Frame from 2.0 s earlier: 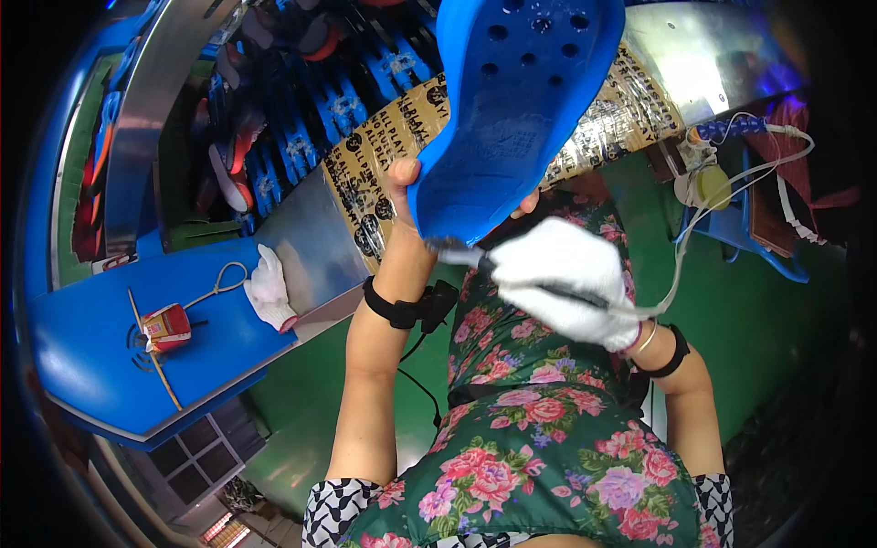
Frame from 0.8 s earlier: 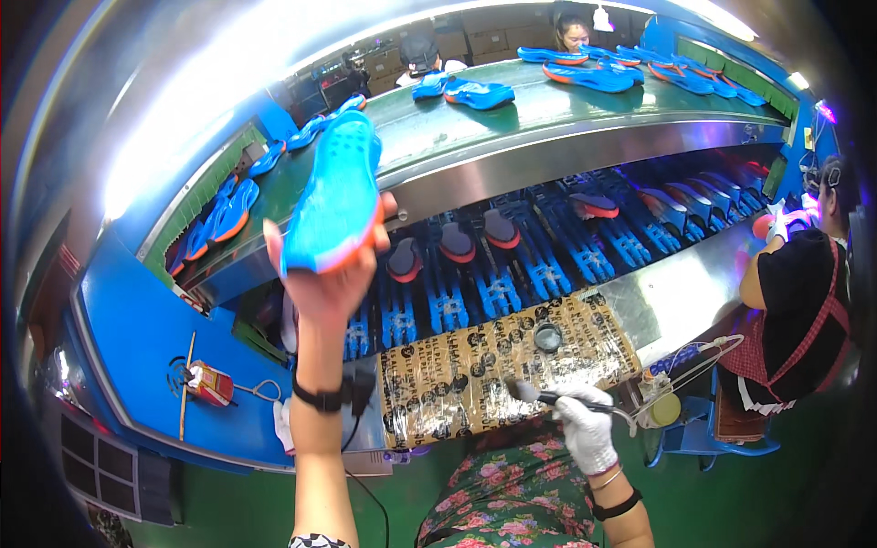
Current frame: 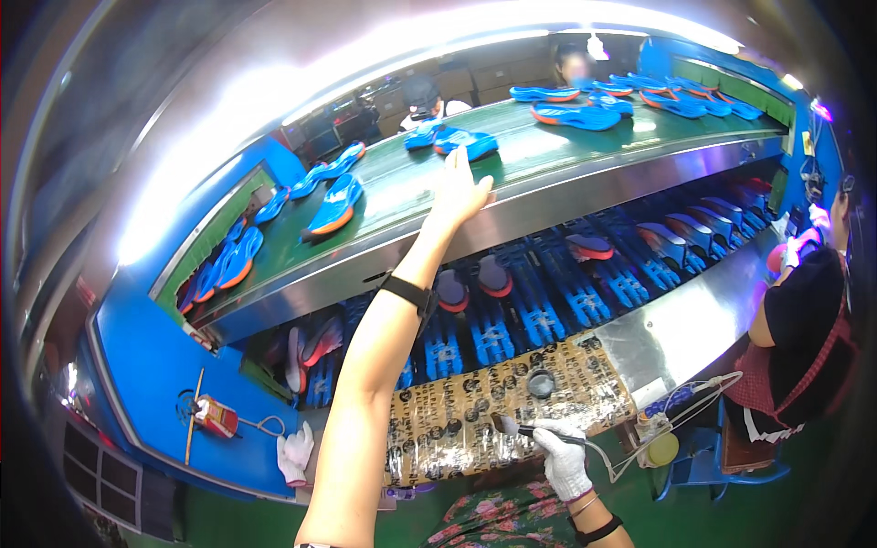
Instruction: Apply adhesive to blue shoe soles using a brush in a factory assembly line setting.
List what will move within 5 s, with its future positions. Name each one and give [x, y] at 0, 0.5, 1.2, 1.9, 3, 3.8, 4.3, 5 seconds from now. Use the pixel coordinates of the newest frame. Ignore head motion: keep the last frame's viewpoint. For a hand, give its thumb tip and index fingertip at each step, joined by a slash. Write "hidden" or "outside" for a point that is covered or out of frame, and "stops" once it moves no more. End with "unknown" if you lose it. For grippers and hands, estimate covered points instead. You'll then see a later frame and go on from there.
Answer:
glue brush with feed tube: [537, 433] [561, 428] [545, 430] [537, 415] [500, 446] [482, 464] [474, 462] [469, 482]
blue shoe sole with orange edge: [466, 142] [478, 133] [357, 240] [461, 408] [496, 457] [473, 456] [462, 452] [451, 431]
left hand: [491, 181]/[455, 149] [487, 168]/[468, 149] [332, 301]/[329, 291] [452, 426]/[467, 399] [452, 444]/[501, 431] [431, 445]/[484, 431] [418, 439]/[470, 429] [405, 425]/[478, 432]
right hand: [538, 433]/[538, 424] [560, 427]/[560, 419] [540, 429]/[538, 419] [540, 419]/[536, 405] [493, 454]/[487, 439] [480, 467]/[476, 453] [472, 473]/[464, 464] [463, 490]/[456, 477]

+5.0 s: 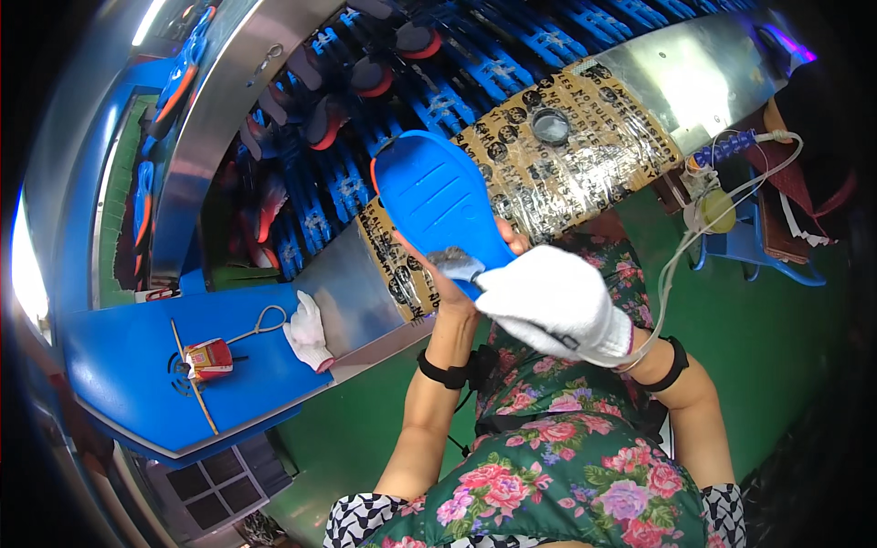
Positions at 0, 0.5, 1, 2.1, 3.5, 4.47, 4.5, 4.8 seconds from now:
glue brush with feed tube: [504, 299] [518, 287] [518, 322] [520, 341] [543, 242] [524, 269] [519, 276] [523, 282]
blue shoe sole with orange edge: [449, 226] [425, 221] [434, 217] [508, 239] [504, 232] [471, 214] [463, 215] [458, 201]
left hand: [390, 241]/[488, 213] [373, 235]/[458, 195] [372, 230]/[457, 197] [455, 188]/[525, 211] [459, 259]/[525, 226] [444, 251]/[510, 195] [439, 254]/[509, 193] [427, 245]/[503, 184]
right hand: [500, 311]/[484, 298] [511, 303]/[506, 288] [512, 334]/[505, 324] [524, 356]/[504, 352] [539, 260]/[539, 239] [523, 284]/[514, 266] [516, 294]/[507, 277] [521, 300]/[507, 281]

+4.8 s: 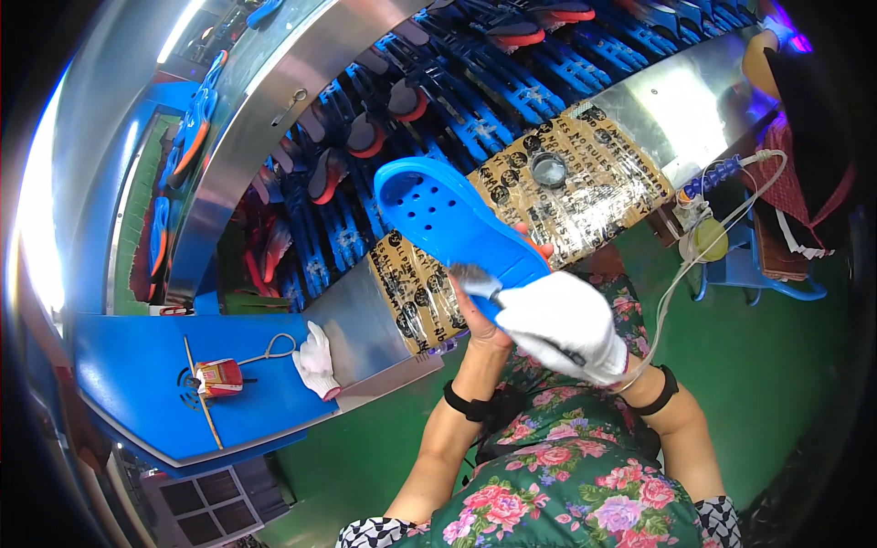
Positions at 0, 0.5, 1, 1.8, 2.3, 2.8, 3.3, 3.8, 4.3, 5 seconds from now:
glue brush with feed tube: [521, 312] [537, 306] [532, 336] [544, 320] [533, 333] [526, 364] [528, 352] [540, 290] [593, 257] [561, 274]
blue shoe sole with orange edge: [463, 240] [451, 235] [456, 227] [486, 216] [513, 223] [512, 221] [488, 216] [493, 246] [253, 217] [221, 91]
left hand: [434, 280]/[505, 224] [420, 260]/[498, 214] [423, 255]/[505, 215] [428, 253]/[512, 213] [428, 244]/[520, 222] [433, 235]/[519, 225] [428, 239]/[507, 218] [451, 256]/[509, 239] [173, 311]/[261, 178] [229, 107]/[162, 125]
right hand: [519, 330]/[506, 312] [527, 321]/[525, 303] [526, 345]/[520, 333] [540, 332]/[535, 314] [535, 349]/[524, 340] [531, 374]/[525, 365] [525, 367]/[518, 348] [528, 306]/[516, 297] [591, 264]/[591, 247] [560, 276]/[557, 262]

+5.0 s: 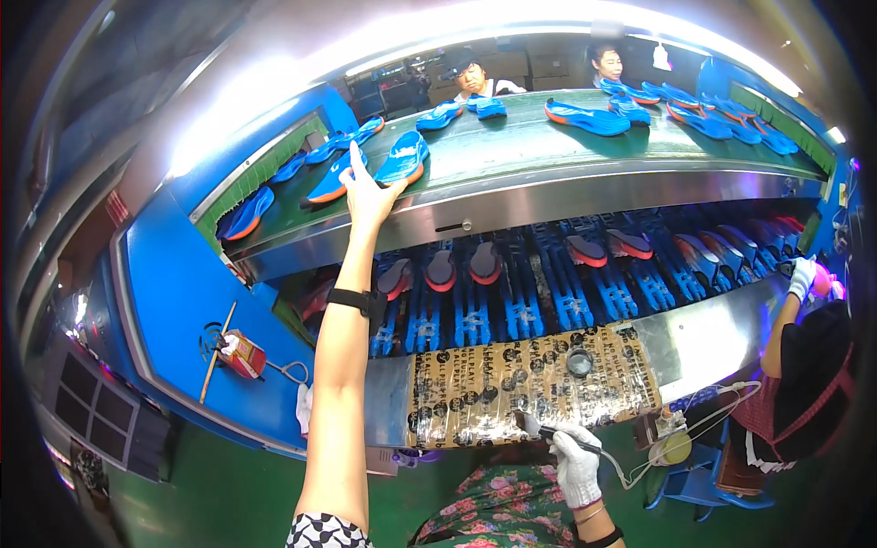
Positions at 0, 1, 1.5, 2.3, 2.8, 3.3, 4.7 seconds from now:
glue brush with feed tube: [558, 436] [600, 412] [588, 419] [570, 410] [571, 404] [542, 412] [524, 453]
blue shoe sole with orange edge: [588, 118] [609, 114] [530, 126] [531, 433] [542, 415] [535, 421] [521, 399]
left hand: [404, 181]/[350, 144] [603, 142]/[585, 113] [445, 138]/[454, 132] [503, 454]/[526, 433] [491, 390]/[533, 385] [489, 408]/[537, 404] [461, 391]/[534, 407]
right hand: [556, 437]/[558, 427] [600, 414]/[599, 404] [586, 416]/[586, 407] [565, 411]/[563, 397] [563, 416]/[570, 398] [533, 427]/[532, 408] [515, 464]/[517, 448]

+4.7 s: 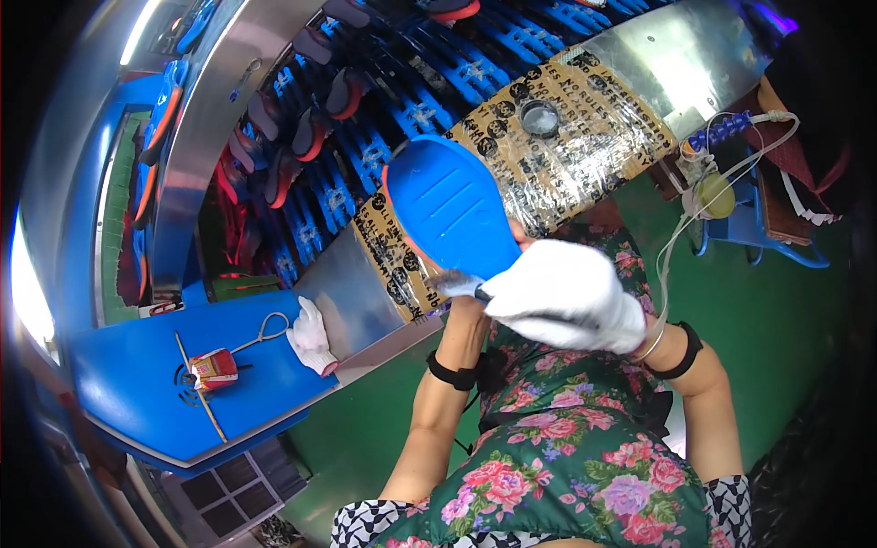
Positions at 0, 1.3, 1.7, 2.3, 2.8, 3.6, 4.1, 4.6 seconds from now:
glue brush with feed tube: [514, 301] [523, 312] [540, 313] [517, 332] [533, 311] [531, 244] [518, 225] [509, 258]
blue shoe sole with orange edge: [463, 226] [422, 212] [437, 203] [496, 223] [495, 228] [483, 263] [505, 245] [490, 239]
left hand: [400, 245]/[504, 211] [354, 231]/[442, 184] [353, 209]/[460, 162] [414, 177]/[525, 194] [439, 178]/[526, 203] [435, 283]/[491, 247] [473, 276]/[526, 235] [466, 268]/[520, 227]
right hand: [511, 319]/[497, 304] [519, 327]/[513, 312] [527, 327]/[522, 312] [524, 349]/[505, 344] [533, 328]/[527, 315] [532, 250]/[523, 230] [524, 249]/[495, 222] [518, 289]/[502, 269]

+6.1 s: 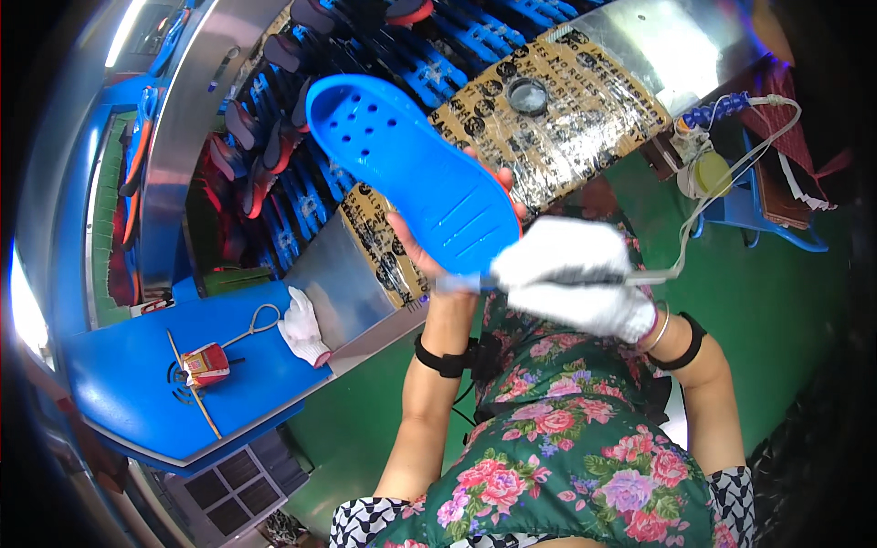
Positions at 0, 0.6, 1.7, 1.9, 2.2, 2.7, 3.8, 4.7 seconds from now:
glue brush with feed tube: [528, 281] [516, 314] [531, 295] [517, 336] [516, 326] [559, 175] [531, 293] [582, 229]
blue shoe sole with orange edge: [418, 178] [437, 168] [500, 175] [487, 170] [474, 160] [491, 201] [512, 192] [242, 217]
left hand: [382, 217]/[472, 153] [380, 219]/[481, 154] [406, 209]/[516, 180] [402, 202]/[514, 169] [391, 194]/[508, 162] [437, 213]/[519, 194] [435, 186]/[515, 178] [207, 313]/[269, 169]
right hand: [514, 300]/[508, 276] [514, 327]/[502, 313] [530, 315]/[530, 301] [511, 351]/[500, 338] [510, 338]/[503, 324] [549, 188]/[541, 167] [535, 317]/[525, 312] [593, 245]/[588, 225]

